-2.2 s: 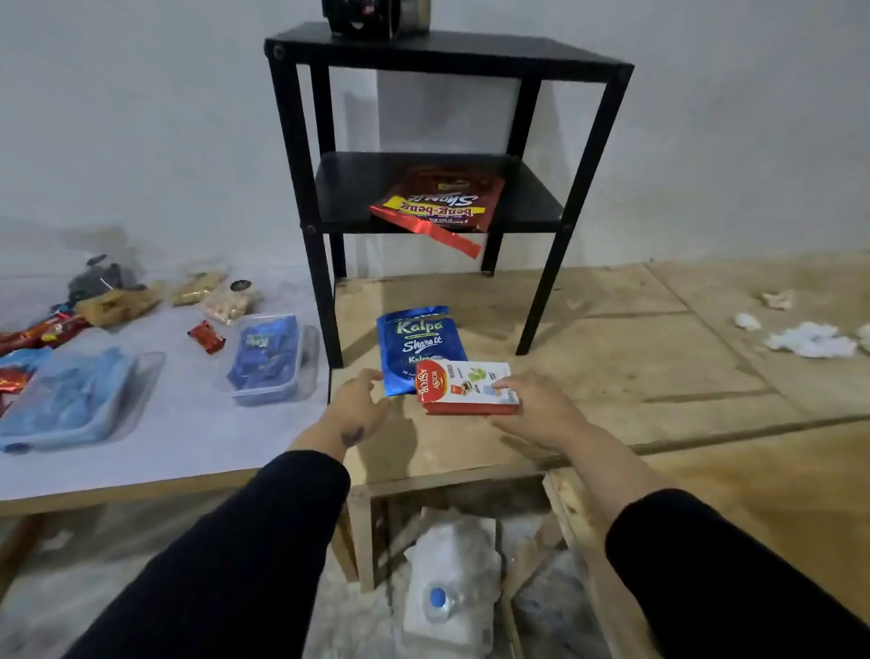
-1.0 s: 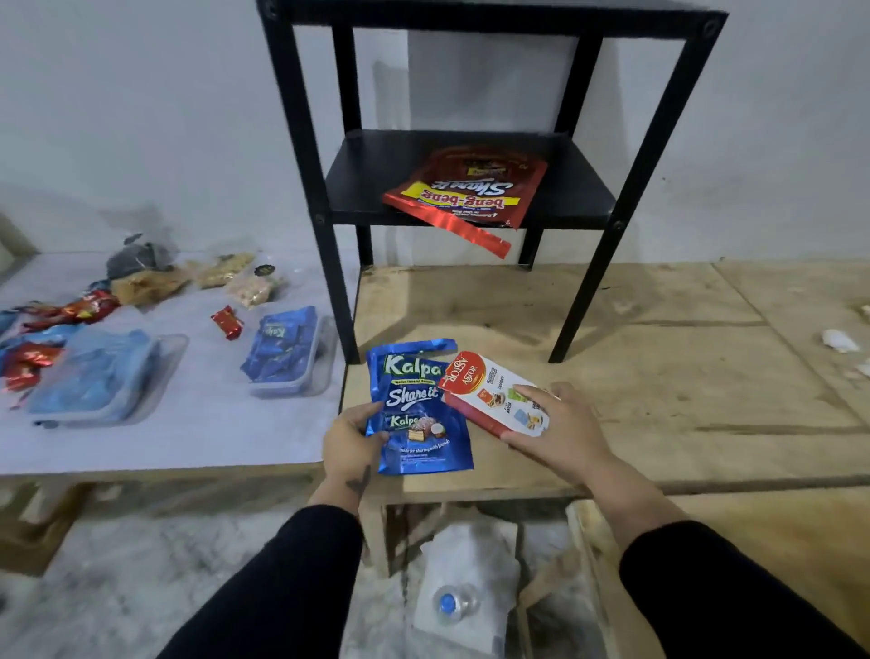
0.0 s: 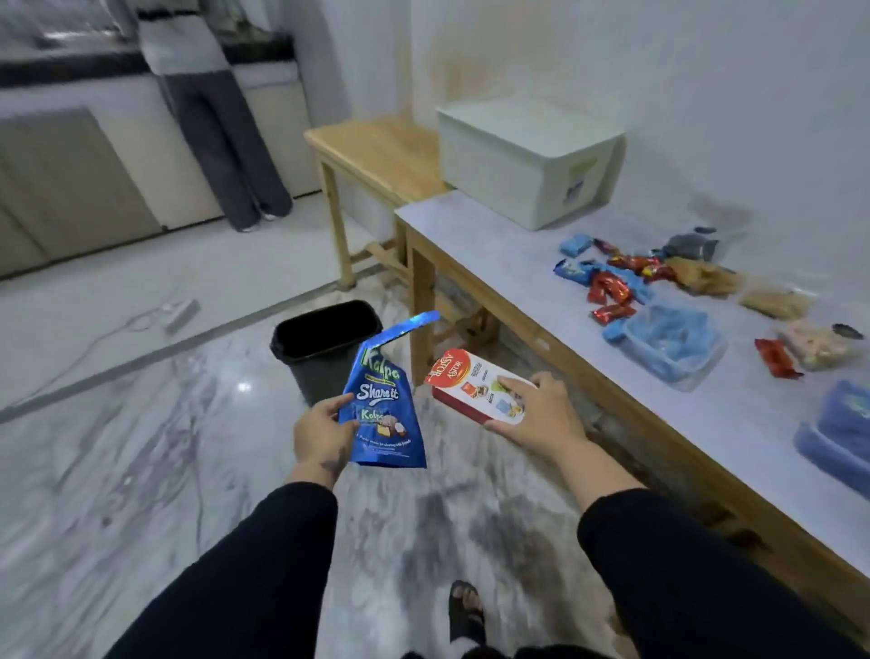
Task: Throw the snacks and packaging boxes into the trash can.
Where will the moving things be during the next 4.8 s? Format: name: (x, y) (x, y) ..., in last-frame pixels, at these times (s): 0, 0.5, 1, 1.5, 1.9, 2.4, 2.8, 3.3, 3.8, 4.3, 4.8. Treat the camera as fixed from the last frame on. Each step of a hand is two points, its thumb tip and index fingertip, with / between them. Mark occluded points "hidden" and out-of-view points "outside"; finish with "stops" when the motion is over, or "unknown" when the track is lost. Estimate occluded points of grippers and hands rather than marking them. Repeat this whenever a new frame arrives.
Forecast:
blue Kalpa snack pouch: (385, 405) (290, 330) (292, 299) (318, 343) (327, 349) stops
red and white carton: (477, 389) (370, 288) (330, 284) (335, 330) hidden hidden hidden hidden hidden hidden hidden
left hand: (358, 422)/(352, 397) (272, 332)/(274, 319) (276, 295)/(285, 290) (310, 328)/(318, 326) (290, 282)/(299, 282) (314, 222)/(326, 219) (442, 252)/(463, 246) outside unknown
right hand: (484, 418)/(500, 374) (377, 302)/(386, 277) (331, 288)/(343, 281) (334, 329)/(344, 326) (326, 285)/(334, 284) (337, 226)/(350, 224) (456, 274)/(486, 272) outside outside outside outside

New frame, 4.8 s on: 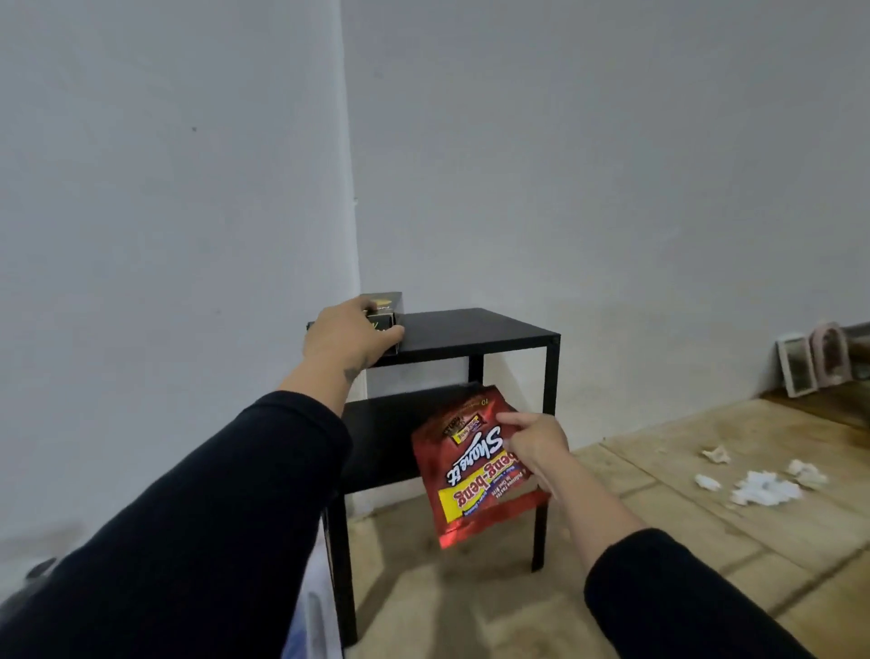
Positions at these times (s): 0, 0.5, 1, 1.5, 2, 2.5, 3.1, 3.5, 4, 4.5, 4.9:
red Beng-Beng snack pouch: (476, 463) (410, 580) hidden hidden hidden hidden hidden hidden hidden hidden hidden
small black box: (382, 318) (177, 427) hidden hidden hidden hidden hidden hidden hidden hidden hidden
left hand: (401, 323)/(375, 302) (217, 470)/(172, 419) unknown
right hand: (511, 447)/(496, 420) (444, 531)/(435, 467) outside unknown

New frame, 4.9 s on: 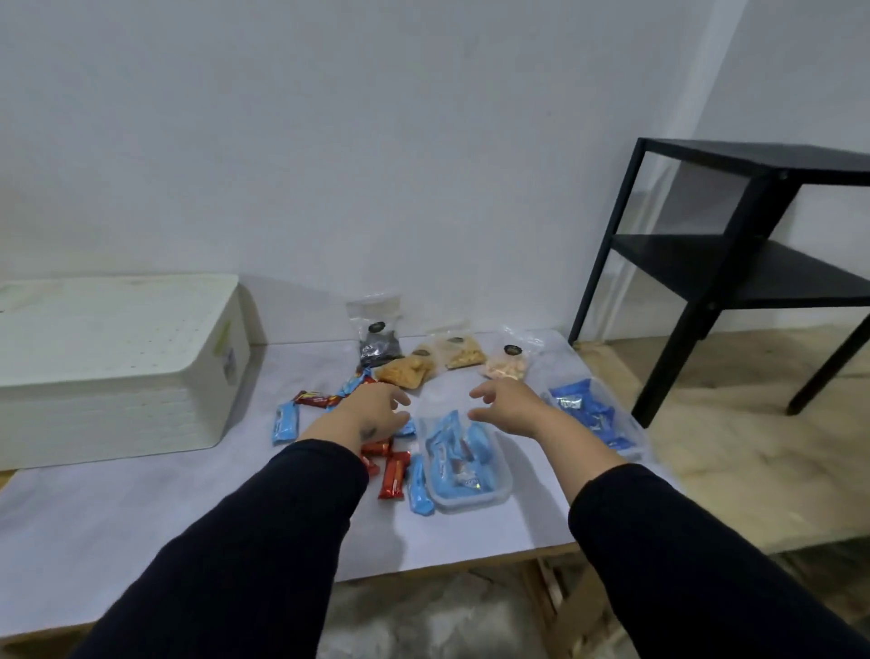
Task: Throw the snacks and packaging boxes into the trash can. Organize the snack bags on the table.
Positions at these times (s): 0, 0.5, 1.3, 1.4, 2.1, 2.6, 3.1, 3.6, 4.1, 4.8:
clear bag of orange snack sticks: (405, 371) (422, 363) (426, 352) (433, 348) (441, 349) (438, 348) (438, 348) (439, 349) (437, 347) (430, 347)
left hand: (406, 414)/(407, 402) (432, 356)/(428, 348) (418, 304)/(414, 307) (421, 299)/(424, 305) (430, 305)/(432, 307) (426, 304)/(430, 307) (426, 305)/(429, 309) (430, 307)/(432, 312) (431, 305)/(434, 309) (429, 296)/(430, 317)
right hand: (467, 415)/(471, 396) (464, 352)/(465, 353) (456, 317)/(452, 317) (463, 317)/(459, 317) (474, 320)/(472, 322) (463, 319)/(461, 320) (452, 316)/(451, 314) (444, 312)/(444, 312) (432, 306)/(440, 308) (444, 306)/(443, 315)

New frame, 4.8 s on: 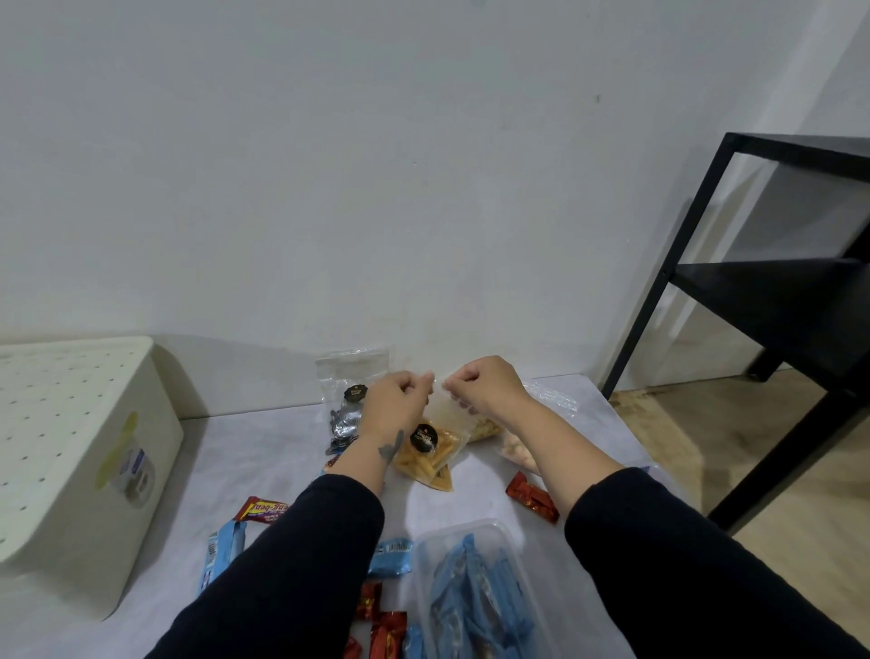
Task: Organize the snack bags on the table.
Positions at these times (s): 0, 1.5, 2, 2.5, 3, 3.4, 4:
clear bag of orange snack sticks: (430, 440) (260, 398) (265, 394) stops
clear bag of dark cookies: (349, 401) (349, 401) (349, 401) (357, 397) (395, 418) (407, 431) (409, 433)
left hand: (427, 367)/(429, 395) (268, 422)/(244, 409) (320, 411)/(303, 388) (339, 350)/(340, 353) (370, 364)/(375, 364) (388, 373)/(392, 373) (392, 377)/(396, 378)
right hand: (448, 381)/(447, 393) (309, 367)/(300, 360) (369, 371)/(389, 364) (391, 358)/(386, 358) (434, 364)/(430, 369) (442, 387)/(440, 389) (430, 380)/(428, 384)

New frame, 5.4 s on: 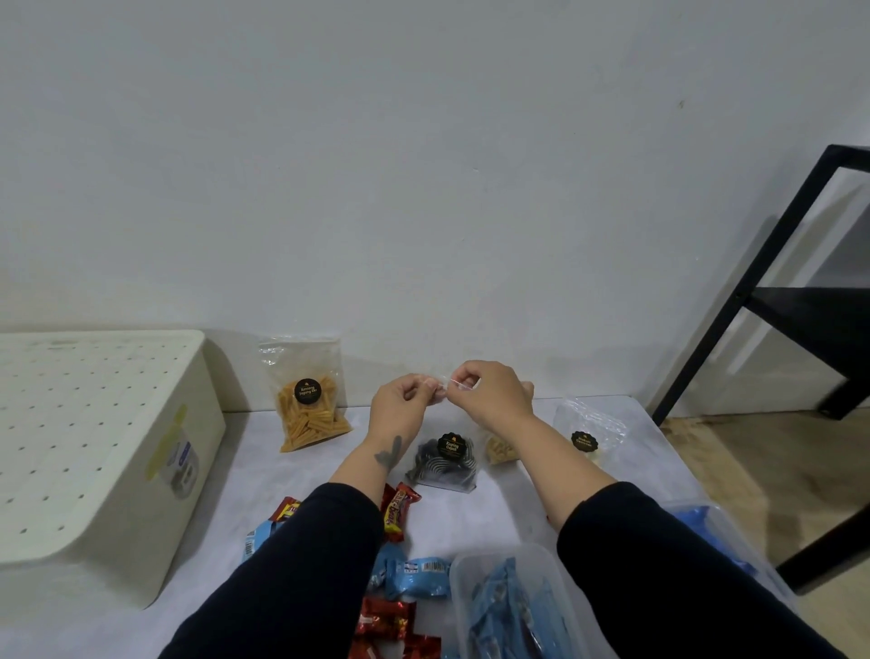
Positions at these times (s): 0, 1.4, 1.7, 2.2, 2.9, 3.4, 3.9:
clear bag of dark cookies: (449, 443) (445, 436) (443, 434) (436, 419) (381, 389) stops
clear bag of pale yellow snacks: (499, 447) (499, 447) (499, 447) (499, 447) (499, 447) (493, 429) (490, 453)
left hand: (430, 381)/(440, 384) (439, 368)/(446, 389) (439, 378)/(448, 392) (432, 446)/(409, 418) (412, 411)/(385, 397) (481, 423)/(457, 416) (471, 397)/(475, 407)
right hand: (448, 381)/(449, 388) (462, 387)/(461, 393) (462, 379)/(456, 388) (472, 392)/(464, 365) (460, 382)/(459, 367) (509, 419)/(524, 403) (527, 412)/(515, 427)

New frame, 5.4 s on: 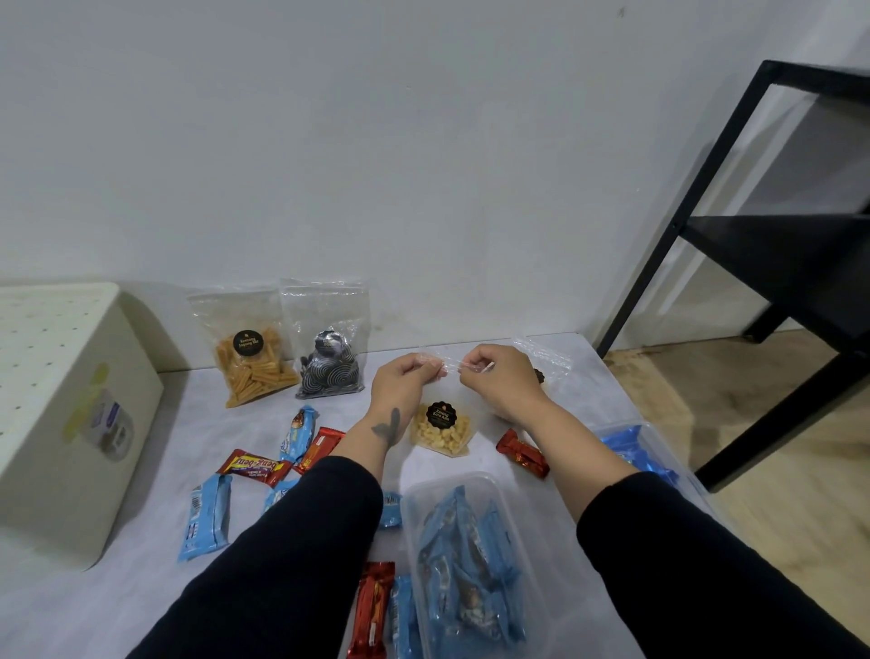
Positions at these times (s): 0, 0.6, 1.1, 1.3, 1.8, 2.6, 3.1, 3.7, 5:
clear bag of pale yellow snacks: (442, 416) (444, 418) (434, 414) (432, 415) (447, 401) (444, 393) (400, 341) stops
clear bag of pastel candies: (540, 376) (540, 376) (540, 376) (540, 376) (540, 376) (540, 376) (540, 376) (540, 376) (549, 398)
left hand: (438, 362)/(442, 366) (431, 355)/(443, 360) (421, 352)/(431, 359) (421, 351)/(430, 357) (425, 347)/(411, 349) (459, 431)/(398, 388) (412, 364)/(373, 352) (506, 374)/(490, 370) (523, 343)/(529, 350)
right hand: (463, 369)/(460, 369) (449, 371)/(454, 371) (448, 369)/(446, 368) (470, 370)/(451, 366) (460, 363)/(471, 373) (452, 344)/(460, 351) (434, 312)/(425, 306) (559, 354)/(556, 345) (577, 359)/(575, 356)

